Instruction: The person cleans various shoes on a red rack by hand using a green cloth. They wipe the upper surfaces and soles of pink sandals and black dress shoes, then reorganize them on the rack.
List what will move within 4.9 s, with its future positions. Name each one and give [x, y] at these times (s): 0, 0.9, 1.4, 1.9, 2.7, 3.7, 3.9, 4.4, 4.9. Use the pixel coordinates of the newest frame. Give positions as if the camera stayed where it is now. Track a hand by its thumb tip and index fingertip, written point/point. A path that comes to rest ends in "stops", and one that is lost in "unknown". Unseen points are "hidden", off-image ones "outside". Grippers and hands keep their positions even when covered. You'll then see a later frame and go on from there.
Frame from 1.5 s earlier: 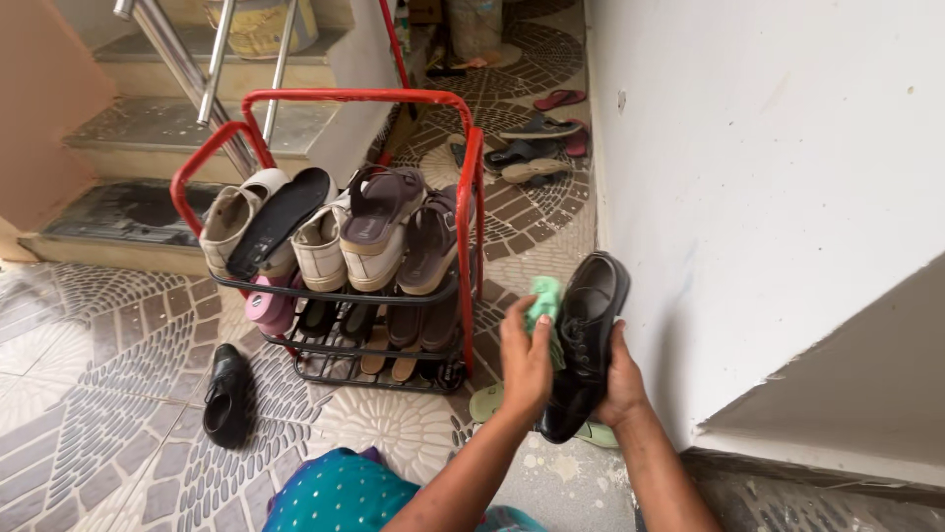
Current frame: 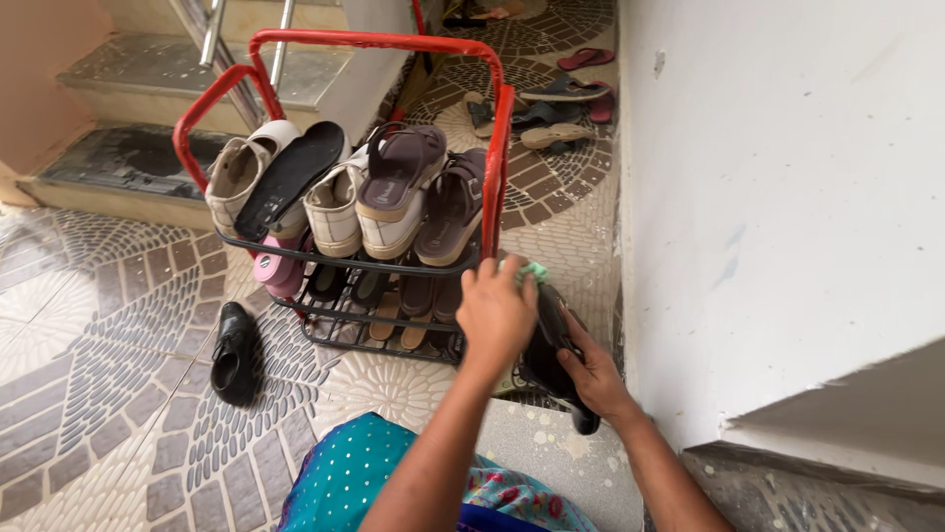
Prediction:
green cloth: [529, 272] [471, 306] [472, 311] [518, 359] [534, 360] [559, 366] [530, 356] [532, 356] [553, 369]
black lace-up dress shoe: [555, 352] [527, 312] [529, 353] [525, 382] [508, 383] [497, 379] [505, 382] [502, 383] [492, 381]
left hand: [528, 279]/[521, 267] [489, 369]/[488, 288] [494, 325]/[459, 302] [510, 383]/[524, 361] [526, 371]/[534, 363] [558, 375]/[561, 371] [528, 365]/[531, 354] [532, 362]/[536, 360] [551, 380]/[555, 374]
right hand: [558, 351]/[561, 309] [607, 288]/[609, 248] [550, 357]/[570, 329] [554, 408]/[574, 368] [543, 417]/[568, 375] stops

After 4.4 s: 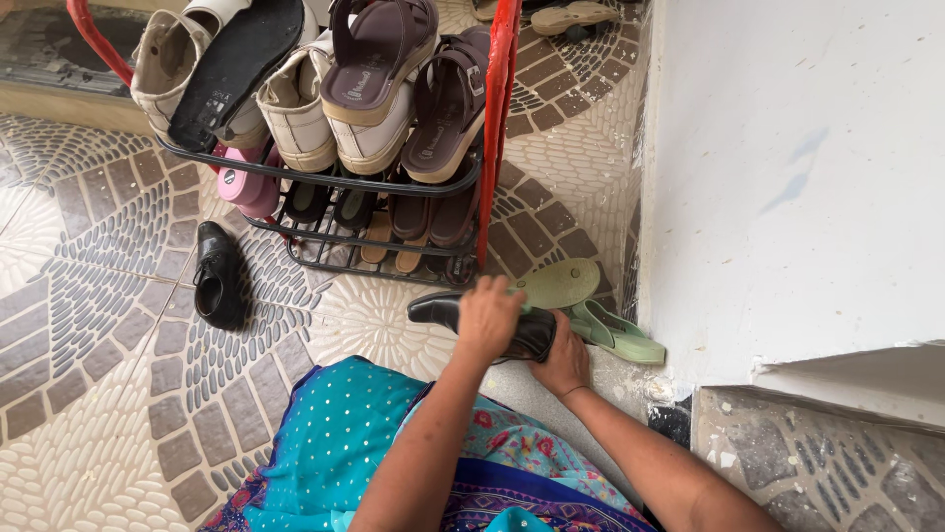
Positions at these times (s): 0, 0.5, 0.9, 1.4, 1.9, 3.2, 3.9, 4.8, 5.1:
green cloth: [515, 297] [538, 310] [537, 314] [540, 311] [529, 306] [520, 315] [529, 316] [503, 296] [507, 308]
left hand: [514, 303]/[519, 301] [535, 322]/[539, 315] [537, 322]/[535, 311] [537, 319]/[535, 314] [523, 317]/[525, 310] [528, 331]/[528, 318] [532, 333]/[533, 321] [508, 312]/[507, 297] [508, 324]/[503, 308]

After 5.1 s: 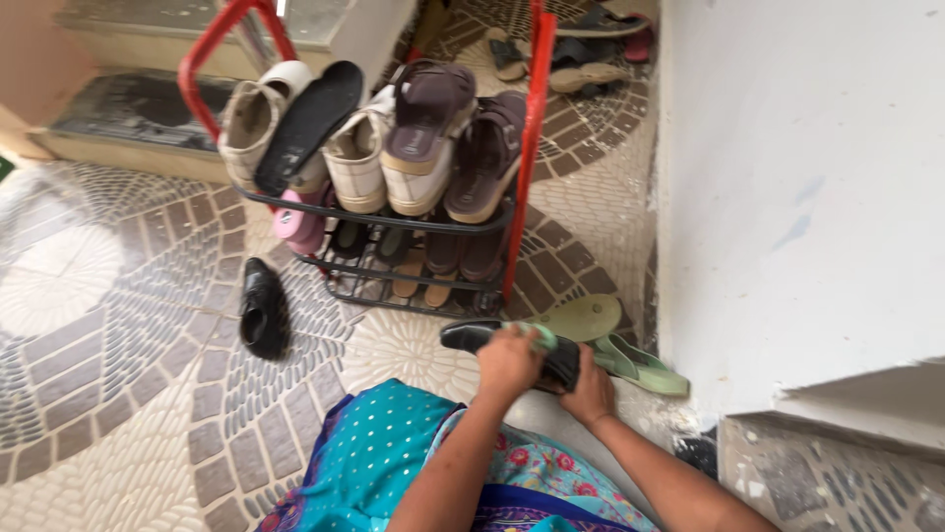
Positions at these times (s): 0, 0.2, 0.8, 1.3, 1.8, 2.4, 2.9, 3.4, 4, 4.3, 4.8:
green cloth: [537, 337] [460, 316] hidden hidden [455, 316] [389, 307] [492, 268] [401, 285] [383, 303] [408, 338] [339, 242]
black lace-up dress shoe: [514, 350] [523, 352] [517, 348] [525, 347] [542, 349] [462, 283] [446, 289] [462, 286] [453, 291] [470, 314] [436, 203]
red shoe rack: [384, 199] [384, 199] [390, 197] [421, 224] [424, 253] [401, 275] stops
left hand: [538, 353]/[534, 337] [457, 318]/[436, 291] [402, 275]/[402, 270] [445, 294]/[440, 292] [453, 316]/[444, 310] [386, 308]/[360, 303] [511, 292]/[516, 277] [400, 283]/[394, 275] [390, 312]/[380, 300] [402, 327]/[399, 314] [351, 243]/[340, 223]
right hand: [558, 384]/[578, 344] [554, 379]/[581, 341] [551, 377]/[576, 339] [552, 372]/[581, 334] [588, 350]/[599, 342] [497, 299]/[514, 250] [504, 294]/[512, 246] [497, 302]/[514, 245] [494, 304]/[510, 260] [499, 324]/[518, 282] [506, 213]/[522, 176]

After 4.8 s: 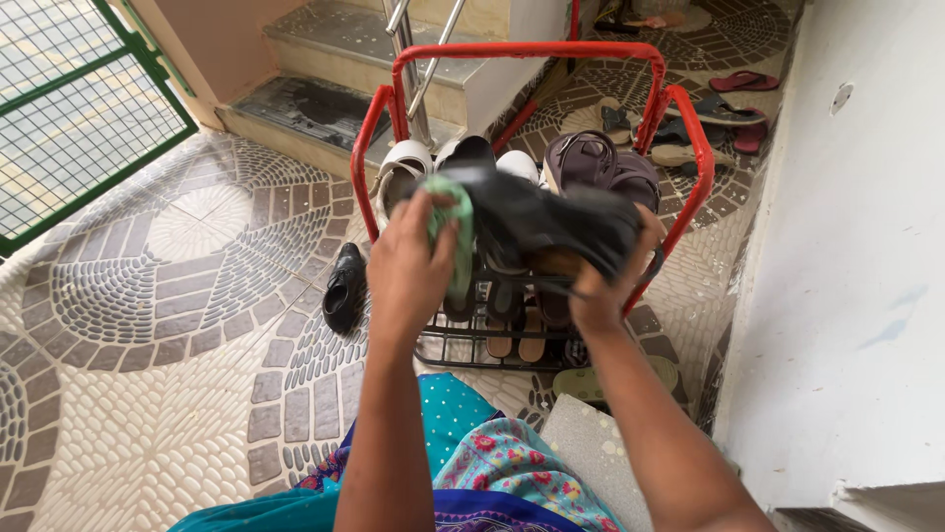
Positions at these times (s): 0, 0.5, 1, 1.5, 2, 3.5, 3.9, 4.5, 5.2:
green cloth: [450, 229] [475, 249] [468, 260] [489, 259] [481, 265] [424, 268] [423, 262] [458, 256] [551, 279]
black lace-up dress shoe: [534, 219] [461, 200] [447, 197] [486, 182] [489, 188] [428, 199] [430, 196] [481, 194] [570, 225]
purple sandal with tan sole: [580, 163] [580, 163] [580, 163] [627, 146] [672, 289] [726, 390] stops
pair of white sneakers: [524, 168] [524, 168] [524, 168] [524, 168] [524, 168] [533, 196] [600, 80] [664, 307] [677, 346]
left hand: [460, 232]/[455, 215] [484, 253]/[460, 198] [495, 248]/[456, 220] [517, 271]/[501, 232] [515, 274]/[506, 242] [451, 268]/[436, 244] [452, 264]/[441, 241] [491, 280]/[484, 255] [577, 313]/[588, 298]
right hand: [594, 240]/[614, 213] [493, 250]/[539, 194] [559, 251]/[547, 206] [588, 216]/[607, 188] [716, 362]/[715, 326] [522, 240]/[523, 222] [610, 158]/[620, 131] [653, 320]/[670, 315] [610, 375]/[613, 366]

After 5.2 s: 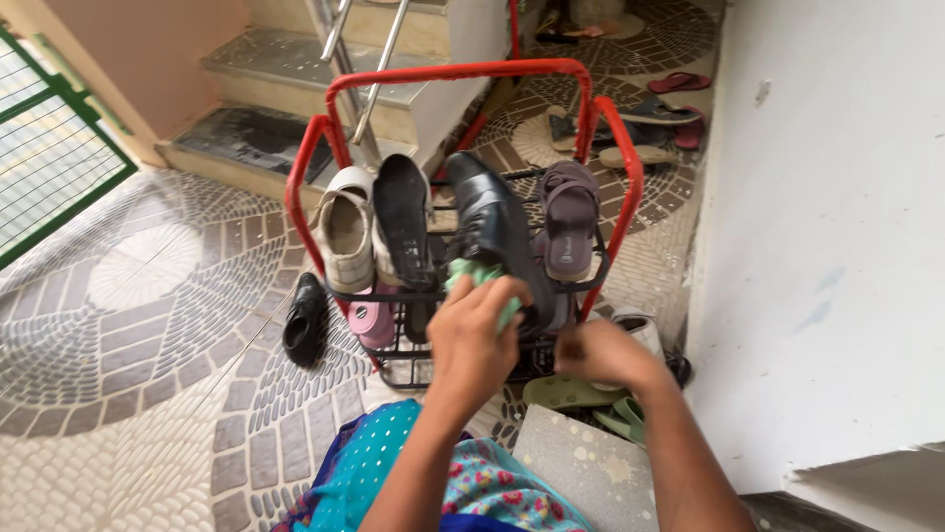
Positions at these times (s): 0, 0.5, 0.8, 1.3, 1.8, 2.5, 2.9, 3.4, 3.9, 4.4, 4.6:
green cloth: [484, 288] [486, 288] [438, 282] [529, 238] [513, 251] [495, 226] [386, 219] [376, 211] [368, 259] [372, 259] [363, 261]
black lace-up dress shoe: [496, 233] [489, 245] [481, 247] [467, 224] [475, 233] [456, 212] [483, 242] stops
black insole: [403, 217] [403, 217] [403, 217] [403, 217] [375, 183] [357, 190] [347, 182] [361, 177] [369, 183] [338, 177] [332, 184]
left hand: [514, 317]/[520, 303] [505, 296]/[492, 273] [442, 291]/[435, 267] [525, 236]/[517, 222] [391, 232]/[386, 211] [513, 251]/[486, 194] [392, 234]/[393, 204] [394, 212]/[372, 203] [353, 240]/[333, 229] [361, 227]/[335, 227] [364, 220]/[332, 221]
right hand: [564, 370]/[567, 360] [498, 322]/[531, 245] [515, 302]/[514, 244] [516, 286]/[540, 227] [509, 285]/[512, 227] [483, 250]/[512, 206] [496, 288]/[534, 237] stops

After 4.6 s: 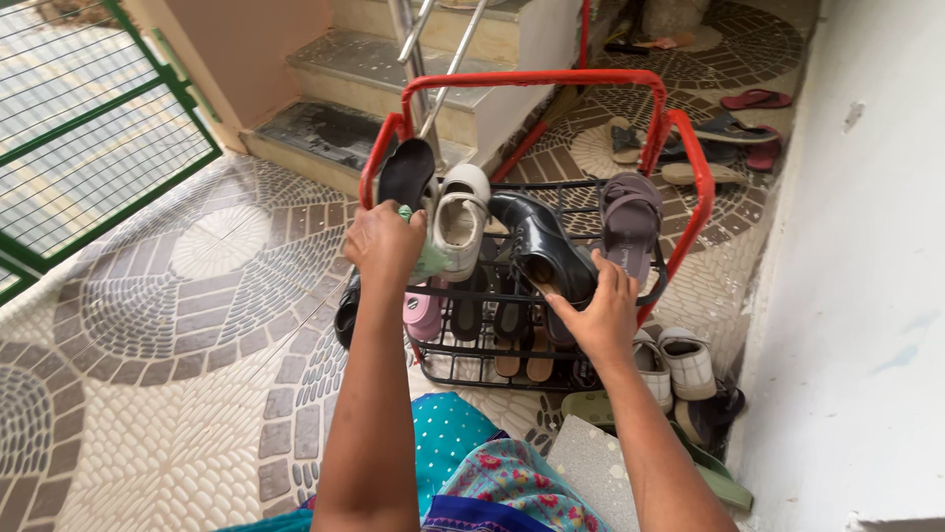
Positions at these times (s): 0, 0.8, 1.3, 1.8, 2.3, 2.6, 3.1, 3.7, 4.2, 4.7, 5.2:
green cloth: [424, 256] [553, 233] [574, 255] [577, 275] [569, 282] [554, 251] [577, 245] [541, 213] [544, 251] [553, 278] [532, 244]
black lace-up dress shoe: [543, 248] [557, 256] [541, 242] [543, 244] [543, 244] [546, 247] [543, 246] [557, 265] [547, 248] [544, 249] [544, 238]
left hand: [430, 216]/[400, 214] [550, 249]/[571, 240] [562, 269]/[574, 257] [560, 289]/[574, 285] [552, 296]/[568, 292] [543, 269]/[555, 261] [566, 265]/[584, 257] [542, 223]/[544, 214] [545, 266]/[551, 256] [555, 291]/[556, 280] [534, 246]/[529, 242]
right hand: [551, 298]/[598, 253] [548, 303]/[599, 259] [550, 308]/[598, 260] [556, 317]/[600, 259] [559, 314]/[598, 256] [552, 312]/[596, 259] [552, 315]/[594, 262] [550, 316]/[593, 261] [554, 315]/[594, 259] [556, 305]/[596, 257] [554, 296]/[603, 239]

